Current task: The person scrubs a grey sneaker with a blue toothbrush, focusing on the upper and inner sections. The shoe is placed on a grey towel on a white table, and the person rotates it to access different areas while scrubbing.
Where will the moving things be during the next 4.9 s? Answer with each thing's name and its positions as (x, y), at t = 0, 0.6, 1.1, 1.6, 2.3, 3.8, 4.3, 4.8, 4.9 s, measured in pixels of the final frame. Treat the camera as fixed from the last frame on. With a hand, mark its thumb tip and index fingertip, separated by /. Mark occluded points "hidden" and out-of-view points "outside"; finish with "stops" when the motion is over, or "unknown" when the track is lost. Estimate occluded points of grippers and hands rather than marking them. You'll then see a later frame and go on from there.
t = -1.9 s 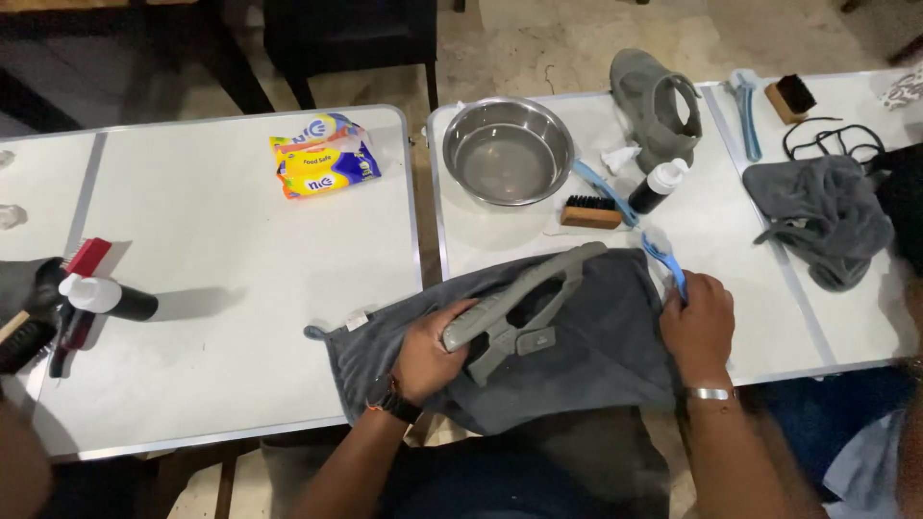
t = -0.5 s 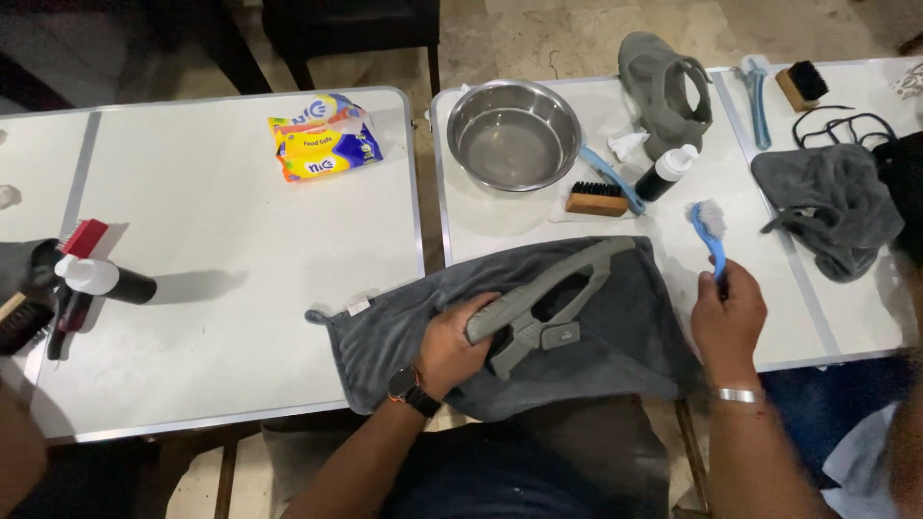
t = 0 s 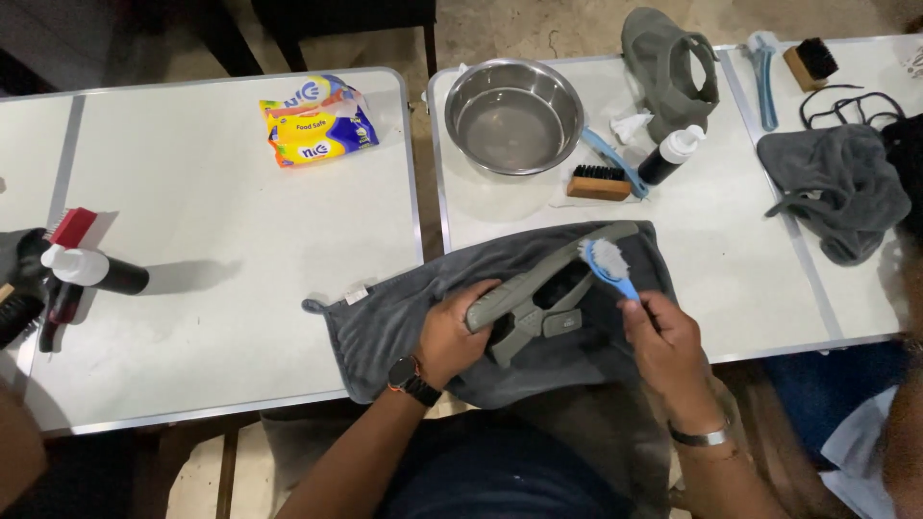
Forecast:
blue brush with white bristles: (616, 277) (557, 309) (526, 320) (507, 328) (499, 329) (502, 331) (508, 332) (509, 327) (484, 352)
right hand: (633, 299)/(620, 310) (575, 334)/(574, 344) (546, 340)/(548, 359) (531, 356)/(537, 367) (524, 362)/(531, 373) (519, 363)/(532, 373) (524, 361)/(528, 375) (524, 358)/(532, 363) (502, 377)/(518, 392)

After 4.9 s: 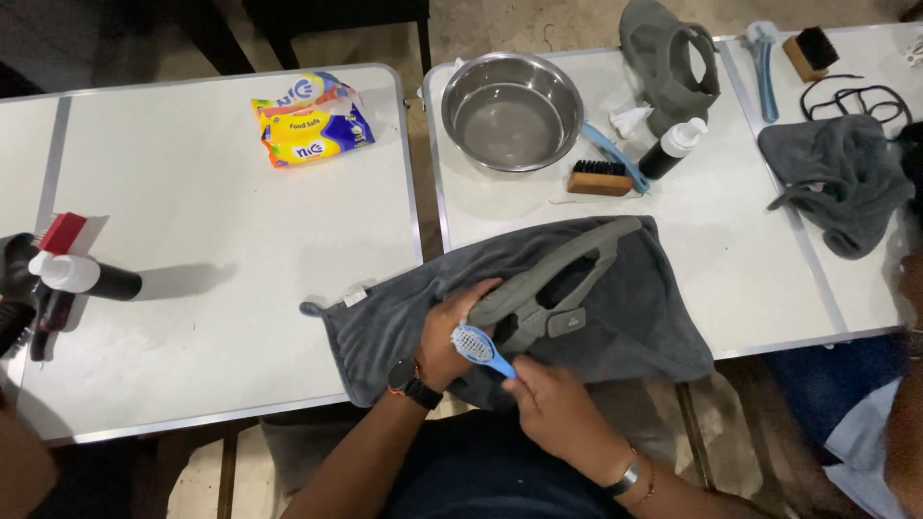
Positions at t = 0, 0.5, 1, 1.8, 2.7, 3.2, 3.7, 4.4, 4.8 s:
blue brush with white bristles: (486, 355) (498, 346) (523, 323) (514, 340) (504, 345) (506, 347) (525, 325) (491, 355) (521, 321)
left hand: (486, 326)/(496, 282) (499, 325)/(496, 281) (492, 313)/(496, 280) (495, 323)/(497, 282) (498, 320)/(496, 281) (503, 320)/(495, 281) (495, 315)/(498, 280) (506, 329)/(496, 281) (490, 315)/(497, 282)
right hand: (504, 380)/(521, 395) (518, 371)/(527, 391) (536, 355)/(544, 374) (528, 367)/(536, 386) (506, 369)/(515, 363) (521, 369)/(514, 337) (541, 361)/(540, 319) (517, 386)/(502, 346) (537, 359)/(536, 317)

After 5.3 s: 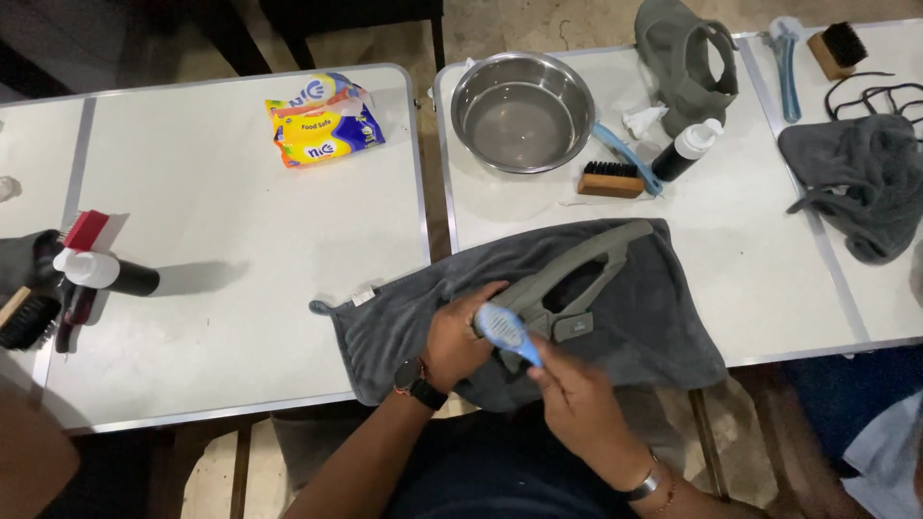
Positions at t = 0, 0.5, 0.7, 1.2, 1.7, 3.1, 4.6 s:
blue brush with white bristles: (512, 337) (491, 356) (510, 334) (492, 358) (527, 330) (496, 357) (493, 352)
right hand: (534, 371)/(525, 334) (524, 388)/(498, 348) (537, 371)/(521, 329) (519, 390)/(502, 347) (542, 367)/(540, 328) (519, 389)/(503, 348) (515, 383)/(506, 338)

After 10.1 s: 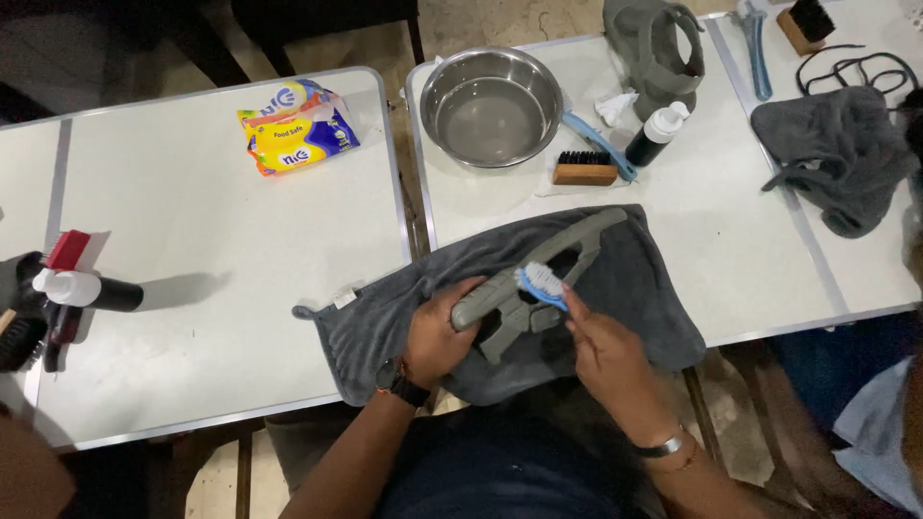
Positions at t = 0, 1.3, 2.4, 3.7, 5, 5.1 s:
blue brush with white bristles: (545, 291) (533, 302) (535, 311) (517, 306) (582, 241) (559, 260)
right hand: (577, 333)/(568, 293) (546, 350)/(551, 304) (537, 351)/(555, 306) (540, 345)/(530, 326) (610, 286)/(596, 235) (588, 299)/(576, 255)

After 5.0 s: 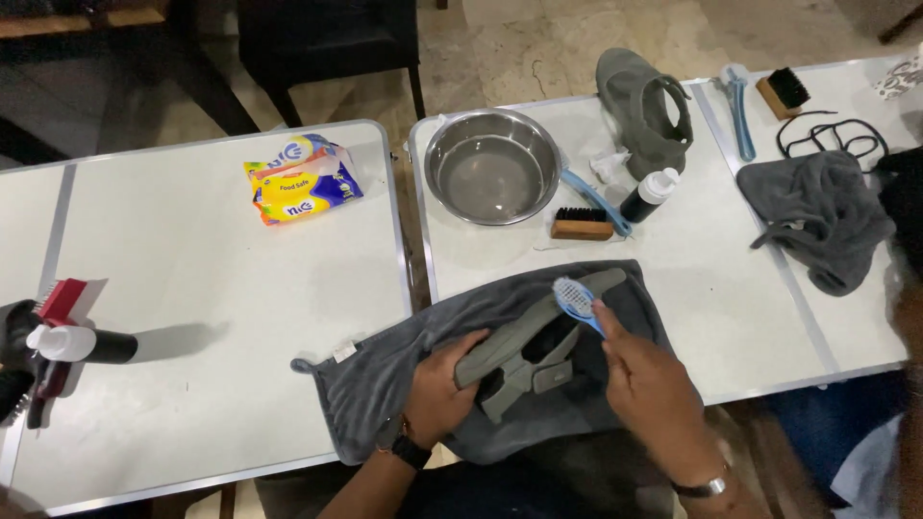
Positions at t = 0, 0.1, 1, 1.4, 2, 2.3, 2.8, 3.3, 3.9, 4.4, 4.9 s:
blue brush with white bristles: (583, 308) (561, 329) (600, 305) (542, 345) (516, 369) (571, 324) (539, 343) (517, 374) (525, 363) (538, 360) (559, 337)
right hand: (610, 355)/(596, 303) (590, 370)/(578, 324) (635, 359)/(616, 306) (591, 393)/(558, 339) (563, 408)/(530, 364) (604, 375)/(588, 322) (567, 379)/(553, 339) (545, 408)/(530, 371) (552, 396)/(538, 358) (566, 396)/(555, 358) (586, 375)/(579, 336)

